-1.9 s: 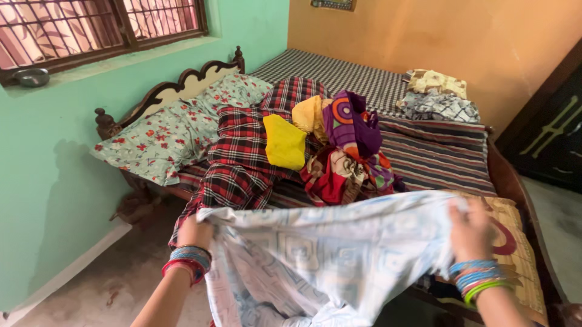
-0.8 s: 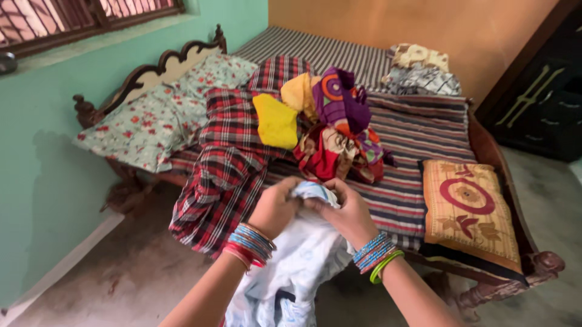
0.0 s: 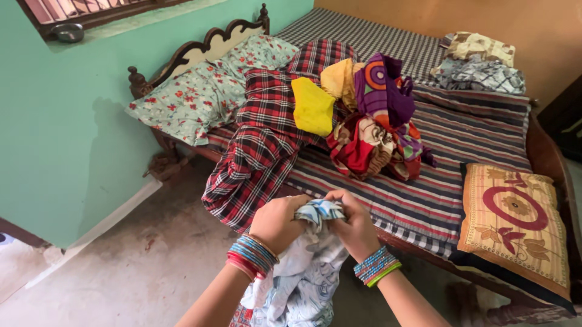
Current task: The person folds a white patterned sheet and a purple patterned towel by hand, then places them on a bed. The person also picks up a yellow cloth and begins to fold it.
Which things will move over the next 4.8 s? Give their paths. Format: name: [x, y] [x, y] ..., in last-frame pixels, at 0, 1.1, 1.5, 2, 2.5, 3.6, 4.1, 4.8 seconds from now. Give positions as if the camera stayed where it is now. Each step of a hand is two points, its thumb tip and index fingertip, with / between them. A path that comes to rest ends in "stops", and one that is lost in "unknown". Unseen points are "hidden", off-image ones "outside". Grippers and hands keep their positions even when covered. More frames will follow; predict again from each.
white sheet with blue square pattern: [305, 268] [317, 267] [307, 250] [319, 243] [316, 246] [325, 258] [351, 279] [337, 287]
left hand: [306, 218]/[311, 199] [301, 221]/[303, 200] [232, 198]/[230, 186] [274, 205]/[268, 195] [315, 197]/[312, 189] [239, 197]/[229, 198] [361, 218]/[355, 212] [354, 232]/[342, 205]
right hand: [327, 215]/[325, 203] [354, 211]/[354, 206] [404, 246]/[403, 236] [399, 200]/[391, 198] [330, 216]/[334, 209] [422, 229]/[410, 216] [386, 220]/[380, 209] [350, 214]/[353, 215]

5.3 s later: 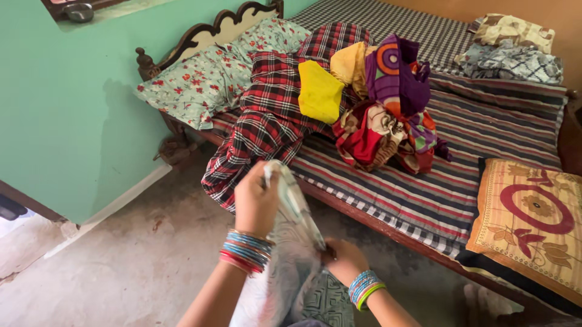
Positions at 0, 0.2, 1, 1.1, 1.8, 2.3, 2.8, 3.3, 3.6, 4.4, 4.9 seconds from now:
white sheet with blue square pattern: [286, 259] [270, 247] [282, 231] [283, 231] [284, 205] [318, 223] [325, 229] [277, 236] [271, 212] [272, 225] [265, 220]
left hand: [276, 167]/[276, 172] [249, 160]/[247, 174] [271, 144]/[276, 137] [259, 141]/[260, 139] [205, 128]/[211, 133] [324, 195]/[320, 173] [326, 211]/[331, 200] [288, 185]/[296, 176] [243, 136]/[248, 125] [261, 168]/[267, 150] [199, 131]/[194, 134]
right hand: [319, 253]/[326, 252] [333, 242]/[333, 242] [336, 218]/[336, 221] [343, 222]/[340, 224] [385, 217]/[386, 210] [327, 167]/[330, 166] [321, 154]/[336, 165] [287, 204]/[294, 197] [319, 216]/[324, 213] [290, 174]/[293, 161] [360, 220]/[356, 208]

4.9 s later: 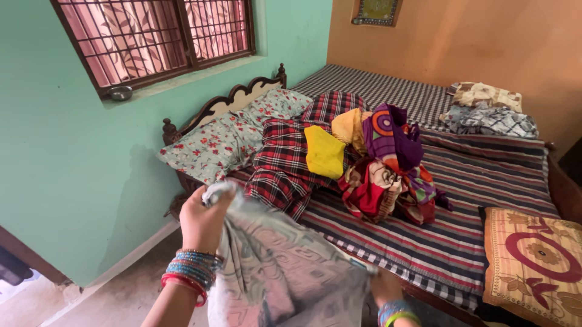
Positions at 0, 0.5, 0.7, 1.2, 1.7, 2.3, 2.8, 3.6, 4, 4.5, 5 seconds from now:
white sheet with blue square pattern: [282, 272] [298, 280] [301, 279] [317, 296] [304, 285] [300, 285] [279, 322] [252, 277] [257, 306] [261, 312] [281, 304]
left hand: [230, 194]/[224, 196] [276, 224]/[278, 211] [255, 212]/[253, 200] [313, 249]/[309, 219] [259, 220]/[256, 205] [308, 244]/[311, 225] [298, 278]/[290, 250] [283, 288]/[275, 266] [293, 291]/[294, 284] [295, 289]/[296, 283] [305, 315]/[317, 295]
right hand: [371, 271]/[365, 259] [308, 237]/[317, 228] [342, 261]/[350, 256] [332, 243]/[329, 232] [366, 277]/[371, 272] [327, 236]/[321, 225] [299, 281]/[294, 267] [289, 287]/[288, 277] [309, 297]/[315, 299] [308, 298]/[303, 302] [334, 274]/[333, 273]

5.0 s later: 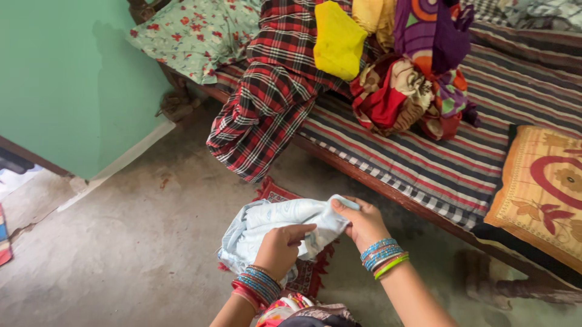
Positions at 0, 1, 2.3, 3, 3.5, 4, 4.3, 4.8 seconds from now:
white sheet with blue square pattern: [273, 227] [259, 221] [373, 250] [317, 251] [282, 235] [286, 245] [290, 242] [293, 241]
left hand: [298, 241]/[315, 223] [331, 216]/[317, 211] [324, 197]/[323, 195] [346, 218]/[351, 200] [347, 223]/[339, 203] [353, 242]/[347, 230] [336, 252]/[334, 249] [355, 238]/[347, 221]
right hand: [337, 202]/[335, 199] [348, 205]/[342, 208] outside [366, 215]/[365, 206] [382, 222]/[381, 219] [387, 249]/[390, 244] [398, 246]/[399, 241] [397, 241]/[396, 237]

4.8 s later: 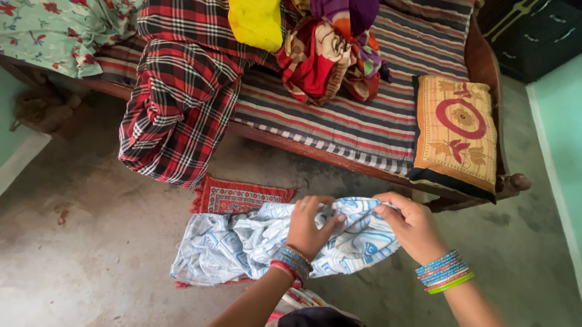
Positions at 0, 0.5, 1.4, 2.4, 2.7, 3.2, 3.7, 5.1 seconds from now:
white sheet with blue square pattern: [277, 238] [276, 237] [518, 74] outside [538, 64] [561, 97] [527, 106] [562, 44]
left hand: [340, 216]/[327, 201] [318, 220]/[320, 213] outside outside outside [551, 24]/outside outside outside
right hand: [378, 208]/[374, 203] [373, 212]/[371, 205] outside outside outside outside outside outside

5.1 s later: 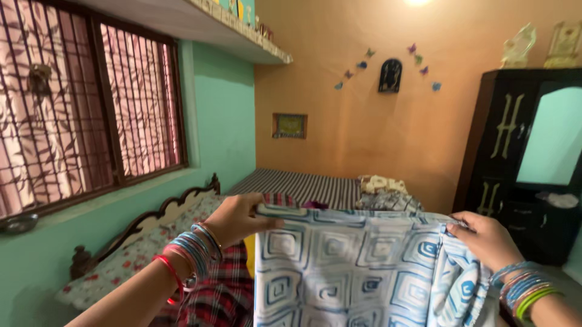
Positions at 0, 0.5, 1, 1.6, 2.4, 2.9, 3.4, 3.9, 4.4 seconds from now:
white sheet with blue square pattern: [364, 270] outside outside outside outside outside outside [364, 292] [374, 198]
left hand: [276, 225]/[262, 221] [210, 318]/[210, 310] outside outside [293, 294]/[300, 286] outside/[324, 320] [305, 311]/[307, 303] [282, 217]/[283, 214] [276, 114]/[279, 91]
right hand: [447, 230]/[447, 225] [375, 320]/[372, 315] outside outside outside/[312, 313] [355, 299]/[351, 300] [490, 301]/[491, 303] [515, 241]/[503, 243] [543, 137]/outside

